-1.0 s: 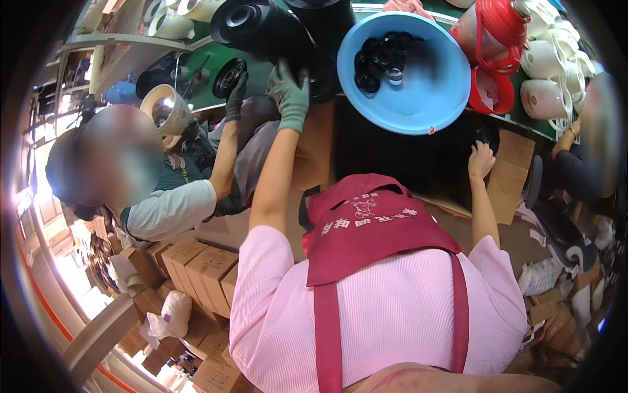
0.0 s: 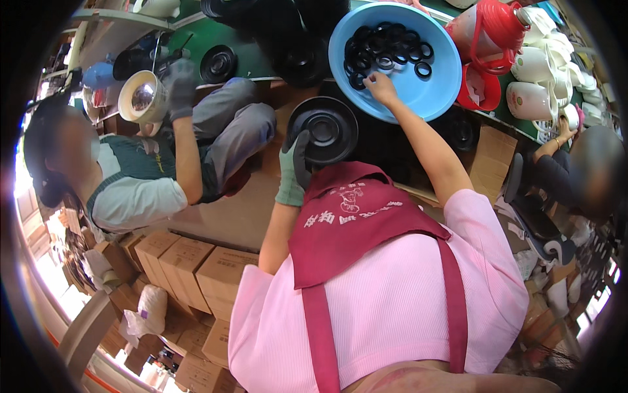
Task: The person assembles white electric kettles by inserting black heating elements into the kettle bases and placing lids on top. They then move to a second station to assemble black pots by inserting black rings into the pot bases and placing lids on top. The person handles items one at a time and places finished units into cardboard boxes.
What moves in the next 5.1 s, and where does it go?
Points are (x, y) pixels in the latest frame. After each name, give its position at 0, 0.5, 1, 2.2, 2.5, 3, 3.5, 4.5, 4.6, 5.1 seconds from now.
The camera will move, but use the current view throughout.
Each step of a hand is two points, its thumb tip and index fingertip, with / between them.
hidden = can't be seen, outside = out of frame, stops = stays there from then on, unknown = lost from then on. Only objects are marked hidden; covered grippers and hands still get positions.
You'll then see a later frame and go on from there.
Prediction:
black round plastic base: (323, 130) (327, 129) (340, 118) (336, 124) (332, 128) (314, 111) (281, 63) (299, 56) stops
black round plastic base: (459, 133) (459, 133) (459, 133) (459, 133) (459, 133) (459, 133) (459, 133) (453, 108) (376, 99) (319, 115)
small black ring: hidden (360, 86) (346, 116) (336, 122) (332, 125) (314, 109) hidden hidden hidden hidden
left hand: (310, 140)/(306, 127) (311, 138)/(309, 122) (334, 133)/(318, 111) (330, 129)/(314, 114) (325, 131)/(312, 116) (296, 112)/(292, 103) (275, 52)/(272, 52) (380, 121)/(373, 101) (361, 107)/(356, 96) (307, 121)/(303, 110)
right hand: (360, 83)/(367, 80) (360, 76)/(367, 77) (350, 124)/(352, 109) (350, 125)/(362, 108) (344, 127)/(359, 110) (329, 114)/(342, 94) (412, 124)/(428, 126) (437, 135)/(437, 129) (395, 140)/(389, 133) (359, 83)/(368, 86)

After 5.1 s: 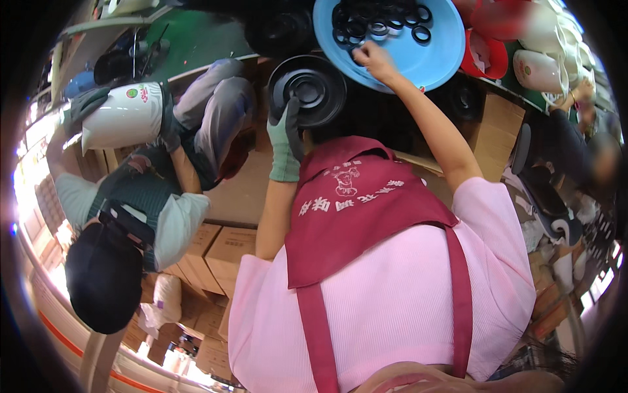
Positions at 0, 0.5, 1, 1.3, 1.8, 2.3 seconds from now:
black round plastic base: (307, 91) (331, 87) (336, 95) (322, 94) (259, 35) (281, 27)
small black ring: (357, 54) (339, 87) (338, 93) (324, 92) (262, 35) (281, 24)
left hand: (295, 100)/(290, 88) (329, 106)/(309, 86) (327, 108)/(307, 89) (315, 106)/(293, 84) (251, 32)/(240, 28) (274, 55)/(246, 47)
right hand: (351, 52)/(361, 54) (345, 90)/(356, 87) (346, 94)/(361, 73) (334, 90)/(355, 71) (440, 70)/(445, 67) (451, 111)/(454, 110)

